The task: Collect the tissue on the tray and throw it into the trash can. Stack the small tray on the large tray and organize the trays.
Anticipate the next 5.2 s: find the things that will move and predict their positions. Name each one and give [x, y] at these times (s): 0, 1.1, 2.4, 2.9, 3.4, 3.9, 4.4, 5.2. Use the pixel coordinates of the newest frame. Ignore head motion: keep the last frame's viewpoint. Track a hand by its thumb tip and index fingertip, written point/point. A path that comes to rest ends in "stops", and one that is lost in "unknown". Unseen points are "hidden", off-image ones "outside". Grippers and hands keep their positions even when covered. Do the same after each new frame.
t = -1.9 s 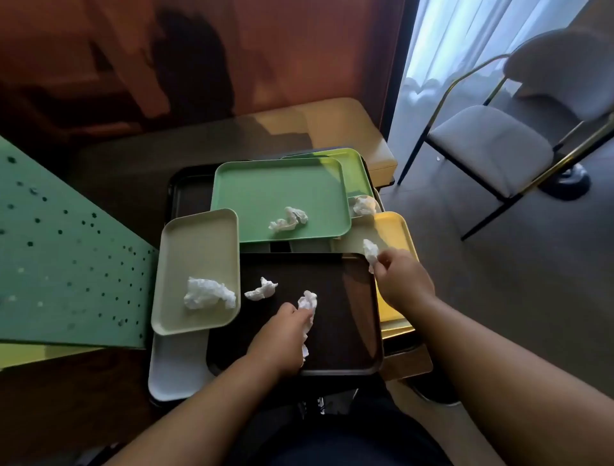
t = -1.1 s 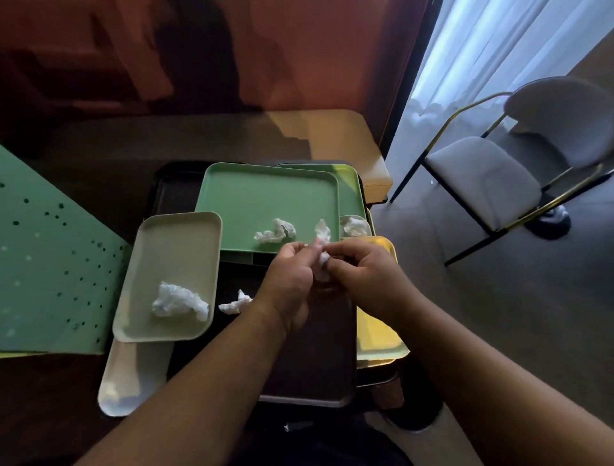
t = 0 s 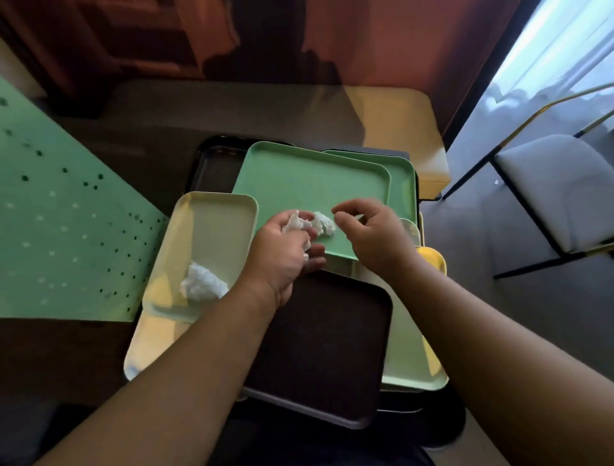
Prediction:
large crumpled white tissue: [202, 284] [202, 284] [521, 378] [582, 460] [545, 448] [507, 442] hidden hidden
left hand: [306, 232]/[316, 218] [175, 279]/[179, 259] [501, 350]/[517, 339] outside outside/[553, 433] [542, 441]/[527, 410] [542, 382]/[540, 350] [420, 330]/[416, 285]
right hand: [338, 215]/[331, 209] [260, 289]/[265, 292] [506, 394]/[528, 357] outside [541, 464]/[551, 452] [528, 459]/[545, 456] [539, 376]/[533, 364] [441, 326]/[438, 320]

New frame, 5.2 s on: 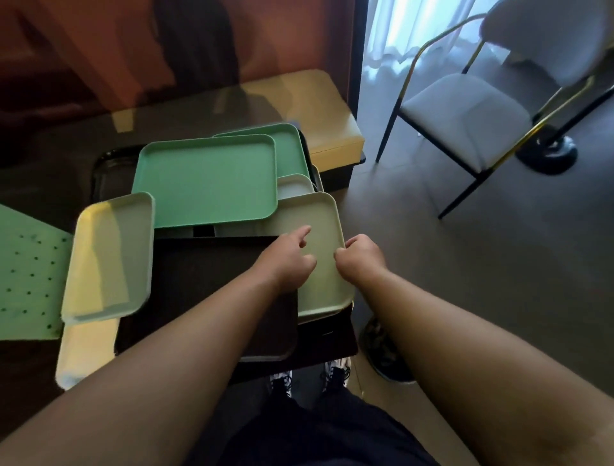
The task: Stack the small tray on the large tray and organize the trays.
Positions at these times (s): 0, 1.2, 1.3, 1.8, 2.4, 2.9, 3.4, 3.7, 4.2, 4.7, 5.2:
small beige tray: [109, 257] [174, 241] [167, 240] [158, 252] [224, 299] [254, 289] [249, 290] [245, 216] [246, 199] [243, 193] [270, 206]
dark brown tray: [203, 293] [203, 293] [203, 293] [203, 293] [203, 293] [203, 293] [211, 236] [210, 211] [217, 191] [214, 187] [245, 206]
left hand: [313, 257]/[307, 223] [82, 273]/[59, 252] [73, 281]/[45, 252] [82, 295]/[73, 264] [110, 253]/[121, 261] [165, 301]/[168, 293] [130, 301]/[129, 292] [117, 217]/[107, 204] [135, 193]/[127, 180] [132, 180]/[117, 166] [209, 211]/[217, 219]
right hand: [340, 251]/[342, 250] [172, 235]/[166, 246] [156, 241]/[142, 252] [142, 257]/[156, 244] [198, 261]/[198, 255] [285, 277]/[282, 274] [274, 275]/[288, 256] [261, 198]/[259, 186] [265, 174]/[268, 173] [258, 170]/[264, 165] [284, 227]/[289, 215]

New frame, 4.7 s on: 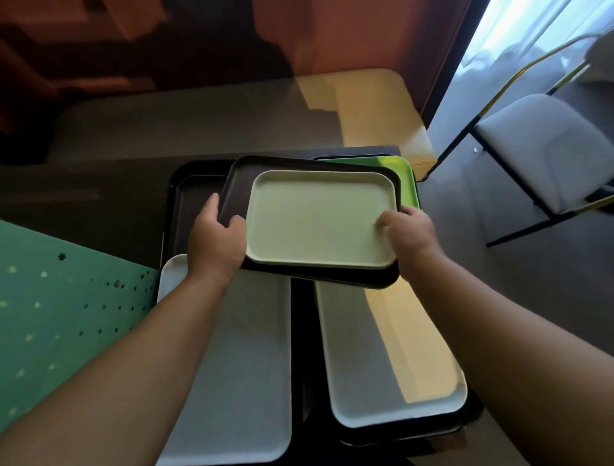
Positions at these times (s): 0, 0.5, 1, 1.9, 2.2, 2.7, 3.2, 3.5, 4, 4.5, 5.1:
small beige tray: [321, 219] [377, 262] [401, 349] [391, 331] [388, 328] [354, 261] [346, 268] [353, 276] [356, 309] [296, 348] [300, 314]
dark brown tray: [305, 220] [369, 273] [411, 348] [397, 327] [395, 323] [360, 256] [356, 258] [367, 270] [379, 318] [285, 360] [277, 316]
green tray: [398, 173] [398, 173] [398, 173] [398, 173] [398, 173] [398, 173] [420, 217] [439, 221] hidden hidden hidden
white tray: [386, 341] [386, 341] [386, 341] [439, 252] [440, 252] hidden hidden hidden hidden hidden hidden
white tray: [235, 360] [235, 360] [235, 360] [235, 360] [235, 360] [235, 360] [235, 360] [235, 360] [235, 360] [235, 360] [205, 371]
left hand: [232, 218]/[211, 194] [339, 281]/[333, 281] [373, 368]/[348, 332] [357, 341]/[319, 327] [345, 323]/[303, 307] [316, 251]/[298, 249] [304, 254]/[298, 248] [304, 264]/[301, 257] [293, 297]/[296, 282] [179, 297]/[217, 322] [177, 362]/[157, 329]
right hand: [382, 223]/[384, 213] [418, 305]/[425, 291] [442, 336]/[434, 333] [437, 321]/[439, 307] [436, 316]/[432, 301] [426, 237]/[419, 240] [433, 251]/[432, 246] [443, 241]/[433, 238] [463, 282]/[424, 278] [343, 322]/[342, 319] [329, 326]/[331, 313]

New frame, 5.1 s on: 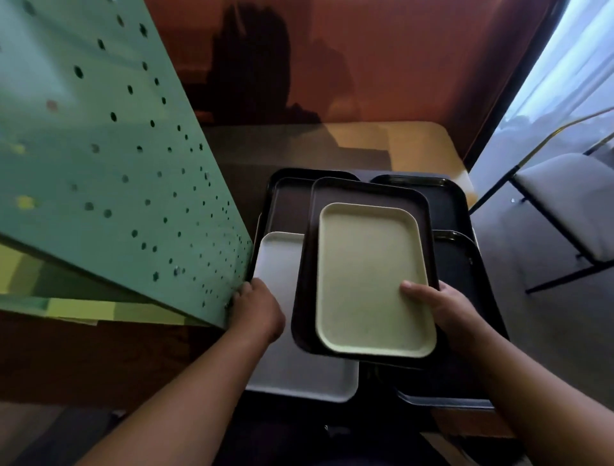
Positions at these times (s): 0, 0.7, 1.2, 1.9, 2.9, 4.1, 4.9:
small beige tray: [374, 280] [372, 294] [375, 277] [391, 267] [397, 268] [461, 276] [466, 293]
dark brown tray: [365, 269] [360, 287] [358, 264] [369, 249] [378, 258] [453, 236] [475, 255]
white tray: [288, 322] [281, 295] [276, 330] [312, 179] hidden hidden [476, 211]
dark brown tray: [291, 208] [291, 208] [291, 208] [291, 208] [293, 245] [451, 133] [452, 198]
left hand: [270, 308]/[253, 284] [259, 254]/[257, 252] [290, 223]/[301, 227] [326, 242]/[326, 224] [271, 272]/[257, 258] [407, 272]/[398, 236] [433, 290]/[421, 244]
right hand: [401, 286]/[399, 283] [395, 307]/[396, 301] [409, 285]/[401, 275] [430, 269]/[421, 250] [429, 264]/[411, 266] [503, 278]/[508, 245] [499, 303]/[524, 270]

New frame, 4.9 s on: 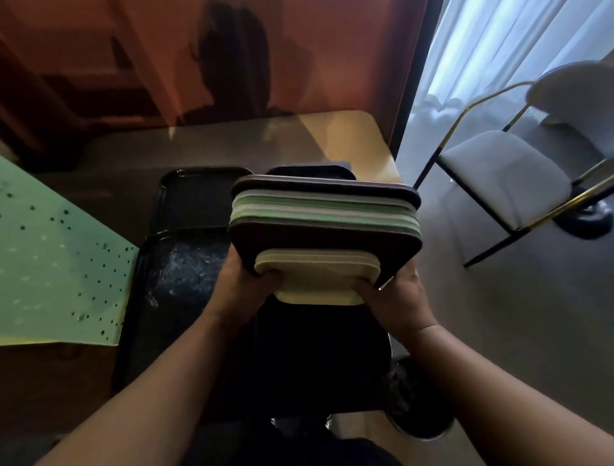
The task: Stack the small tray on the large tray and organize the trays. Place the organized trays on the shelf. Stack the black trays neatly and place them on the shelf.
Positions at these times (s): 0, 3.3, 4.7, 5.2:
small beige tray: [318, 277] outside hidden hidden
dark brown tray: [324, 238] outside hidden hidden
dark brown tray: [324, 184] outside hidden hidden
black tray: [324, 351] [324, 351] [320, 299] [317, 247]

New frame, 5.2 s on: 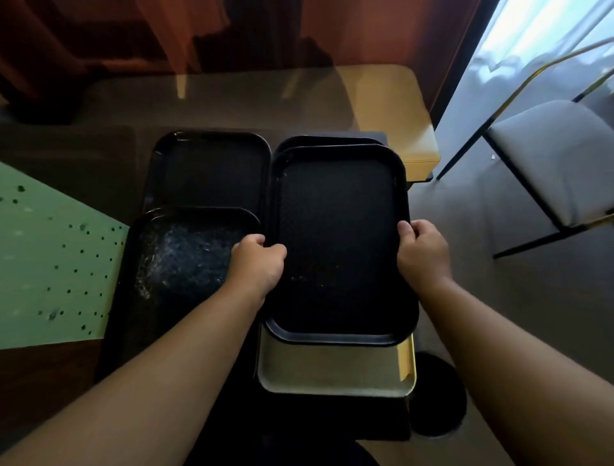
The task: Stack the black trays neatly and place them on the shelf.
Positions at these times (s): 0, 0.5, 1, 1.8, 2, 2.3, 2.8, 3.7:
black tray: [339, 244] [340, 222] [342, 222] [207, 301] [202, 304] [199, 313] [219, 286] [213, 222]
black tray: [326, 141] [326, 141] [344, 221] hidden hidden hidden hidden hidden
scuffed black tray: [182, 293] [182, 293] [182, 293] [145, 291] [136, 290] [122, 290] [214, 291] [209, 224]
left hand: [280, 247]/[262, 232] [295, 248]/[277, 223] [188, 304]/[165, 287] [97, 369]/[102, 346] [107, 375]/[106, 340] [106, 357]/[94, 343] [107, 323]/[113, 324] [161, 255]/[116, 241]
right hand: [403, 222]/[397, 232] [391, 220]/[399, 226] [401, 214]/[410, 214] [254, 291]/[258, 297] [244, 304]/[255, 305] [244, 309]/[254, 301] [279, 284]/[280, 274] [262, 217]/[271, 210]

